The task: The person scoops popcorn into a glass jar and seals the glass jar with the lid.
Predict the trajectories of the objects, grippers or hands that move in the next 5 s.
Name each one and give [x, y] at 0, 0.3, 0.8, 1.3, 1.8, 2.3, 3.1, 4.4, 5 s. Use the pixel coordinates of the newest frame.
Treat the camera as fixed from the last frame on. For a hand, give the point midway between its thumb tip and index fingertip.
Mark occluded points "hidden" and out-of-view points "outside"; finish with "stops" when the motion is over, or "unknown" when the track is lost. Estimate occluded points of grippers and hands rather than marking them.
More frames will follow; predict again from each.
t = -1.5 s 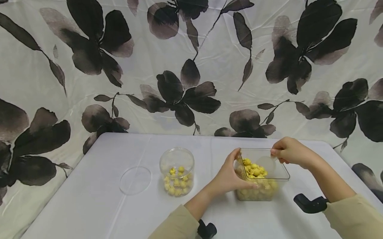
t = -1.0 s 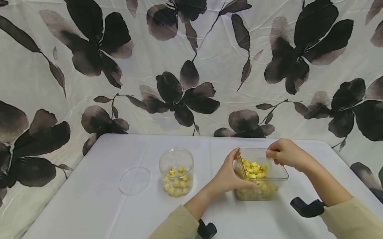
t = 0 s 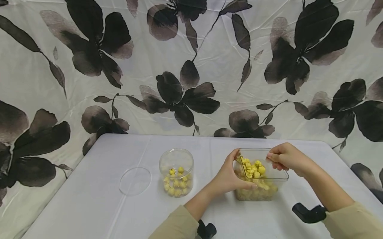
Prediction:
right hand: [260, 158] [262, 159] [260, 159] [262, 158] [262, 158] [262, 159] [268, 157] [274, 163] [272, 157]

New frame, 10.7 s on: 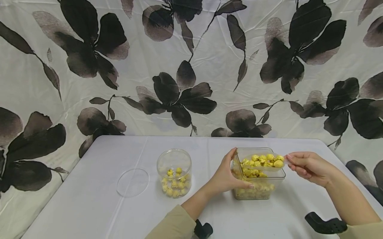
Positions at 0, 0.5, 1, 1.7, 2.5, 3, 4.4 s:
translucent plastic scoop: [266, 163] [267, 161] [267, 159] [265, 154] [257, 147] [247, 142] [198, 153]
left hand: [238, 163] [237, 163] [235, 162] [228, 156] [203, 145] [174, 147] [165, 165]
right hand: [279, 158] [280, 156] [280, 154] [278, 149] [269, 142] [259, 138] [208, 141]

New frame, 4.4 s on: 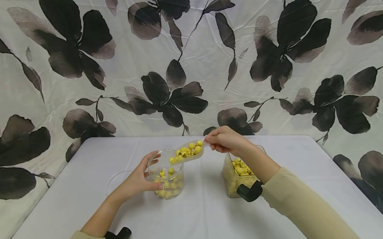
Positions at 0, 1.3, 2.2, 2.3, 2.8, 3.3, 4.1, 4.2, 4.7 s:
translucent plastic scoop: [189, 153] [190, 145] [209, 141] [211, 141] [223, 140] [236, 136] [252, 134] [253, 135] [262, 140]
left hand: [156, 166] [157, 167] [155, 166] [154, 165] [148, 159] [152, 151] [175, 144] [179, 144] [207, 150]
right hand: [199, 141] [202, 135] [222, 135] [224, 134] [237, 133] [250, 131] [265, 130] [267, 130] [273, 133]

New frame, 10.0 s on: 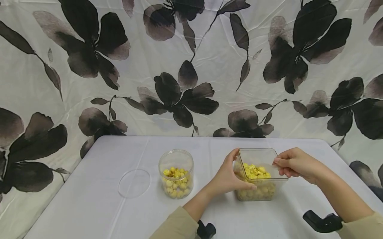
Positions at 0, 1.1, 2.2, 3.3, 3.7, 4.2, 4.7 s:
translucent plastic scoop: [264, 172] [261, 169] [261, 165] [264, 164] [263, 164] [264, 164] [266, 166]
right hand: [265, 164] [264, 160] [267, 156] [272, 158] [271, 158] [273, 157] [275, 159]

